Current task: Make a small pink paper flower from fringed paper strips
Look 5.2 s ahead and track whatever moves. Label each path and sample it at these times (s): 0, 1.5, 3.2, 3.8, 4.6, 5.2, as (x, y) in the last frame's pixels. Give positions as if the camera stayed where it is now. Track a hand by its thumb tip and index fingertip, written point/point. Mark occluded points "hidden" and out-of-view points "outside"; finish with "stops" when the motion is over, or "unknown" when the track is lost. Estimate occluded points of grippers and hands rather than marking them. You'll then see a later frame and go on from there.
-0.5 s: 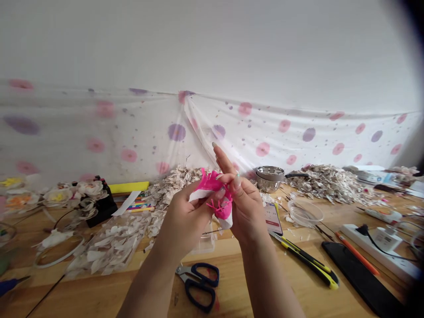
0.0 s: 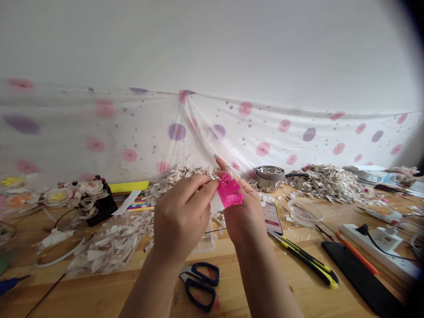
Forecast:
pink fringed paper strip with white edge: (227, 193) (224, 198) (227, 190) (221, 186) stops
left hand: (206, 191)/(221, 183) (226, 184)/(224, 176) (224, 181)/(227, 176) (222, 182)/(222, 179) stops
right hand: (224, 174)/(219, 174) (229, 187)/(224, 178) (232, 171)/(225, 181) (225, 169)/(222, 175) stops

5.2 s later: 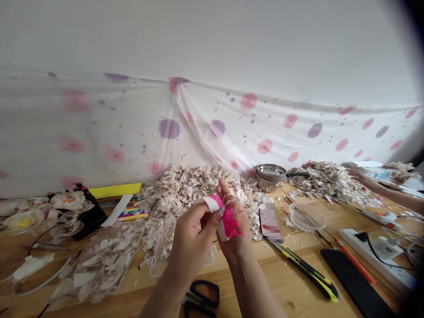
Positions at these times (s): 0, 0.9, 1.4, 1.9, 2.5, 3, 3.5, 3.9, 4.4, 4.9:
pink fringed paper strip with white edge: (225, 217) (224, 217) (212, 204) (210, 207) (219, 221) (221, 222) (220, 222) (208, 215) (219, 237) (211, 220)
left hand: (224, 210)/(225, 204) (221, 209)/(223, 204) (212, 205)/(212, 199) (214, 203)/(211, 193) (221, 210)/(220, 201) (218, 209)/(219, 201) (227, 215)/(225, 235) (221, 213)/(217, 225) (224, 224)/(224, 235) (221, 219)/(220, 212)
right hand: (231, 198)/(227, 204) (241, 203)/(228, 194) (221, 206)/(218, 201) (218, 212)/(221, 202) (233, 221)/(230, 214) (235, 214)/(232, 217) (232, 209)/(227, 215) (230, 205)/(224, 205) (226, 235)/(223, 229) (219, 212)/(217, 208)

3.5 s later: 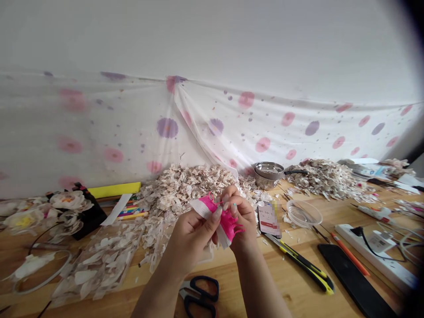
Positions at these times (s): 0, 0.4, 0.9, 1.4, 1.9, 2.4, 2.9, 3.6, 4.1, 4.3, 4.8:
pink fringed paper strip with white edge: (217, 217) (206, 211) (216, 231) (209, 216) (206, 209) (208, 202) (212, 209) (209, 207) (216, 208) (213, 218) (208, 214)
left hand: (224, 211)/(222, 230) (218, 209)/(215, 221) (221, 219)/(221, 229) (218, 214)/(218, 208) (209, 210)/(205, 225) (207, 206)/(211, 208) (192, 208)/(197, 213) (205, 208)/(209, 211) (199, 215)/(214, 222) (187, 207)/(198, 226) (211, 213)/(209, 217)
right hand: (229, 205)/(224, 210) (227, 201)/(221, 201) (223, 229)/(220, 224) (216, 208)/(214, 204) (219, 207)/(217, 210) (217, 196)/(223, 215) (224, 206)/(225, 220) (219, 200)/(221, 217) (225, 196)/(226, 214) (226, 209)/(225, 222) (218, 220)/(213, 219)

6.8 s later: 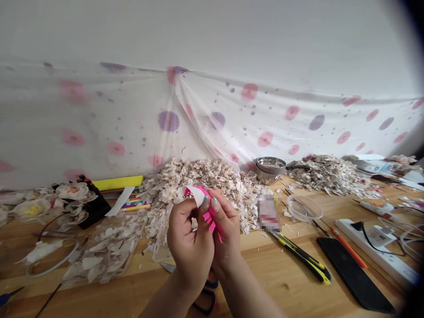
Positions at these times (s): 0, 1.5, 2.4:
pink fringed paper strip with white edge: (205, 205) (210, 206) (216, 210)
left hand: (207, 204)/(202, 199) (212, 201)/(204, 205) (224, 206)/(215, 210)
right hand: (211, 202)/(209, 193) (227, 211)/(214, 198) (225, 205)/(218, 206)

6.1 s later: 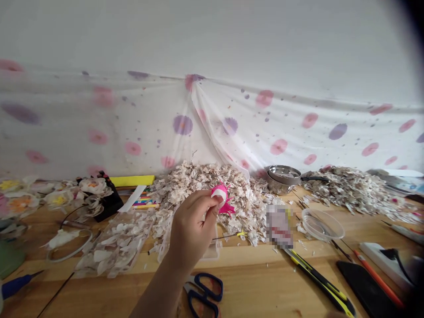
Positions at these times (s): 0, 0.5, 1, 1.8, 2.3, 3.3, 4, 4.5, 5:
pink fringed paper strip with white edge: (222, 199) (225, 199) (221, 201) (211, 195) (216, 196) (220, 203) (219, 201) (205, 228) (202, 270)
left hand: (215, 202)/(220, 208) (220, 203)/(223, 208) (217, 205)/(216, 205) (210, 206)/(211, 204) (217, 205)/(217, 204) (223, 201)/(214, 195) (223, 203)/(218, 202) (212, 231)/(206, 228) (206, 265)/(208, 254)

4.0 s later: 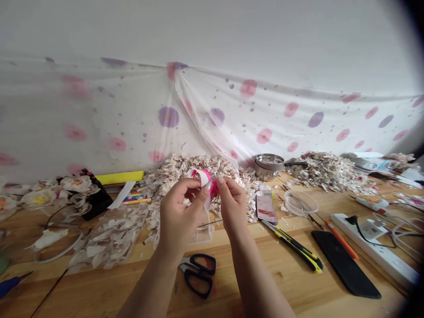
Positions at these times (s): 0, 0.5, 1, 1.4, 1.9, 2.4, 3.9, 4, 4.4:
pink fringed paper strip with white edge: (207, 185) (195, 212) (195, 249) (190, 267) (188, 263) (187, 261) (188, 275) stops
left hand: (210, 186)/(206, 186) (202, 213)/(197, 212) (199, 244)/(201, 236) (192, 260)/(197, 257) (191, 259)/(196, 256) (191, 259)/(196, 254) (193, 268)/(201, 259) (193, 268)/(202, 259) (194, 267)/(203, 263)
right hand: (218, 177)/(213, 191) (203, 209)/(202, 226) (201, 241)/(191, 244) (195, 253)/(184, 256) (196, 251)/(194, 254) (195, 252)/(194, 262) (194, 270)/(191, 261) (194, 269)/(191, 263) (196, 260)/(191, 264)

